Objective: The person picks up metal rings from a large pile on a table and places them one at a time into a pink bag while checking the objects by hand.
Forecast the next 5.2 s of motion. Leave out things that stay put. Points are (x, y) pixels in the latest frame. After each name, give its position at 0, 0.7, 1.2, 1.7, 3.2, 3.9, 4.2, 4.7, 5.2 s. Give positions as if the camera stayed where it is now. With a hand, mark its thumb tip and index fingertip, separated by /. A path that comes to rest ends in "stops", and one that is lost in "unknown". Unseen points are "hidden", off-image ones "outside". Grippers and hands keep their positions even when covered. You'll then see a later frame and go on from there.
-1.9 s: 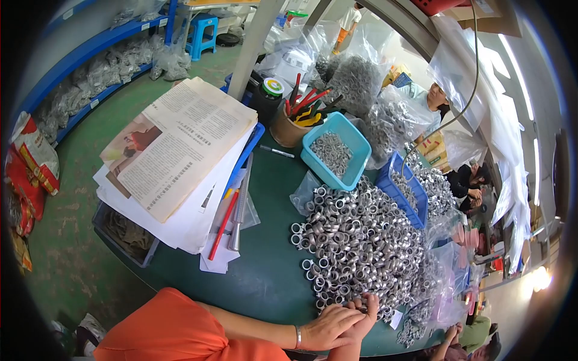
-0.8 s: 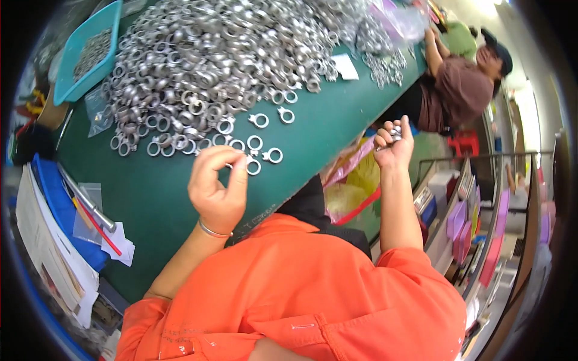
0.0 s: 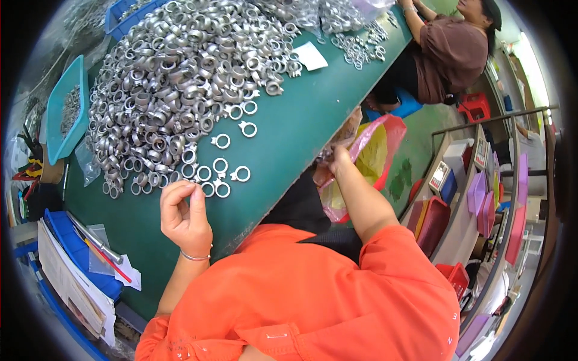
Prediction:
small clear plastic bag: (88, 162) (88, 162) (88, 162) (78, 157) (73, 183) stops
silver metal ring: hidden hidden hidden hidden hidden (147, 90) (174, 113) (191, 67) hidden
left hand: (195, 189)/(191, 186) (203, 184)/(190, 176) (188, 179)/(165, 169) (95, 152)/(81, 156) (140, 149)/(138, 150) (122, 147)/(117, 135) (142, 163)/(137, 145) (140, 169)/(133, 151) (138, 171)/(132, 154)
right hand: (331, 144)/(327, 146) (208, 124)/(194, 106) (194, 151)/(183, 143) (104, 143)/(95, 131) (199, 162)/(179, 149) (155, 95)/(153, 91) (179, 121)/(171, 118) (200, 73)/(200, 67) outside

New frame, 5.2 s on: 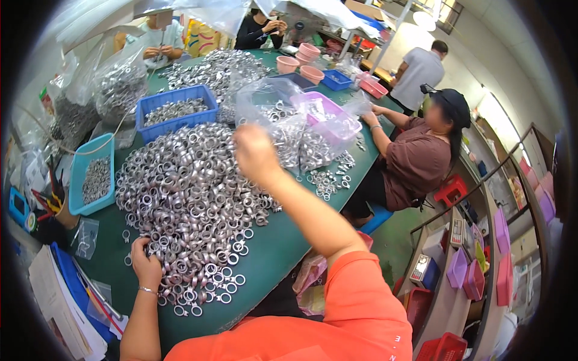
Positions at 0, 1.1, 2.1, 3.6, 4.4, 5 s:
left hand: (148, 257)/(146, 242) (167, 252)/(172, 243) (203, 276)/(176, 259) (218, 267)/(175, 244) (203, 258)/(160, 243) (194, 257)/(179, 248)
right hand: (241, 148)/(235, 141) (182, 223)/(177, 195) (187, 221)/(180, 207) (164, 192)/(161, 181) (190, 260)/(174, 250) (219, 262)/(206, 245)

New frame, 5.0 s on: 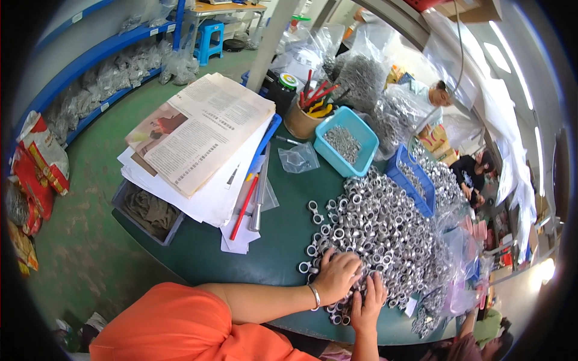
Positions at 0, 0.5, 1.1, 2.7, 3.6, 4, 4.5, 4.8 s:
silver metal ring: hidden hidden (362, 318) (349, 331) (343, 329) (343, 329) (353, 331) (332, 330)
left hand: (358, 276)/(360, 261) (348, 265)/(356, 256) (346, 314)/(357, 308) (336, 329)/(338, 326) (338, 324)/(341, 322) (337, 325)/(341, 324) (341, 322)/(338, 325) (338, 320)/(337, 330)
right hand: (358, 295)/(370, 279) (347, 317)/(358, 305) (362, 322)/(366, 318) (347, 337)/(358, 325) (338, 335)/(345, 327) (338, 334)/(345, 328) (355, 330)/(356, 323) (350, 336)/(355, 332)

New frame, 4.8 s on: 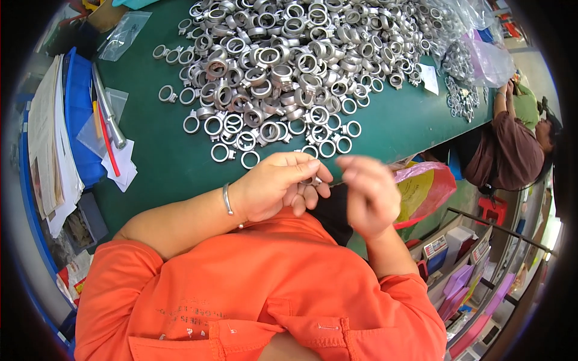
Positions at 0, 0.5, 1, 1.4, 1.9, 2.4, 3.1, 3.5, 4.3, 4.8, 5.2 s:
silver metal ring: (313, 180) (306, 167) (312, 182) (303, 174) (302, 180) (301, 176) hidden hidden hidden hidden hidden
silver metal ring: (343, 144) (343, 144) (343, 144) (340, 162) (334, 175) (342, 173) (302, 168) (300, 168) hidden hidden hidden
silver metal ring: (353, 129) (353, 129) (353, 129) (353, 129) (353, 129) (353, 129) (359, 134) (334, 167) (340, 167) (301, 175) (298, 168)
silver metal ring: (327, 149) (327, 149) (327, 149) (327, 149) (327, 149) (327, 149) (327, 149) (327, 149) (327, 149) (330, 150) (332, 165)
left hand: (312, 159)/(325, 174) (300, 142)/(326, 143) (314, 157)/(330, 167) (324, 176)/(327, 175) (323, 183)/(326, 180) (324, 173)/(325, 179) (324, 170)/(323, 173) (323, 171)/(327, 171) (320, 169)/(327, 171) (313, 156)/(315, 163) (321, 171)/(324, 172)
right hand: (350, 176)/(348, 171) (319, 180)/(328, 160) (347, 166)/(353, 157) (343, 173)/(348, 170) (350, 172)/(339, 163) (345, 187)/(360, 156) (359, 146)/(364, 142) (332, 180)/(333, 172) (343, 181)/(365, 167) (330, 162)/(335, 154) (329, 180)/(338, 174)

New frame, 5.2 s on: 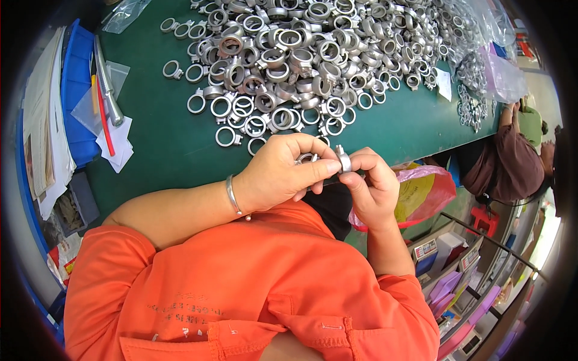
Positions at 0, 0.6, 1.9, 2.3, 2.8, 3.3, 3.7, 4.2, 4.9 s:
silver metal ring: (343, 160) (343, 168) (308, 158) (311, 161) (309, 160) hidden hidden hidden hidden
silver metal ring: (334, 126) (334, 126) (346, 148) (341, 160) (350, 156) (324, 169) (315, 176) hidden hidden
silver metal ring: hidden hidden (346, 116) (346, 116) (346, 116) (346, 116) (346, 119) (340, 158) (349, 155)
left hand: (331, 165)/(333, 166) (333, 173)/(332, 167) (332, 165)/(331, 165) (333, 172)/(333, 168) (331, 168)/(330, 160) (321, 146)/(335, 153) (332, 154)/(332, 159) (334, 168)/(332, 163) (335, 163)/(334, 170)
right hand: (337, 175)/(347, 169) (348, 175)/(352, 151) (340, 164)/(352, 155) (334, 171)/(346, 162) (356, 168)/(363, 144) (344, 171)/(349, 162) (341, 129)/(351, 124) (335, 170)/(344, 156) (362, 154)/(355, 137)

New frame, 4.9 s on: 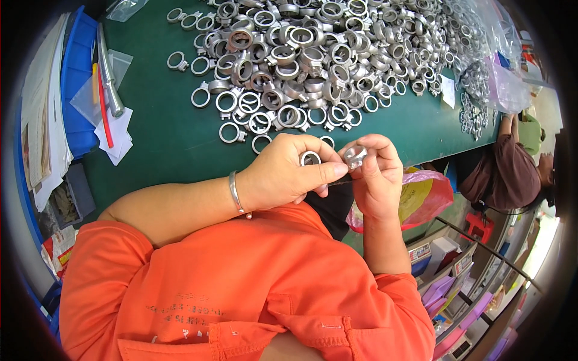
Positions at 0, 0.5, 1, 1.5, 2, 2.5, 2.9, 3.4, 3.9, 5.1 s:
silver metal ring: (354, 157) (350, 154) (404, 110) (491, 42) hidden hidden hidden hidden hidden hidden
silver metal ring: hidden hidden hidden hidden (353, 135) (333, 143) (338, 161) (341, 151) (343, 161) (349, 167)
left hand: (339, 165)/(338, 171) (341, 159)/(339, 168) (333, 162)/(328, 169) (331, 155)/(327, 163) (330, 158)/(326, 164) (323, 152)/(323, 156) (332, 160)/(331, 166) (323, 157)/(324, 160) (336, 166)/(335, 165) (341, 173)/(338, 166)
right hand: (367, 157)/(361, 140) (362, 148)/(354, 136) (397, 116)/(412, 96) (496, 48)/(494, 41) (355, 147)/(364, 141) (342, 154)/(346, 146) (338, 172)/(339, 165) (338, 165)/(339, 159) (338, 174)/(346, 168) (360, 165)/(353, 151)

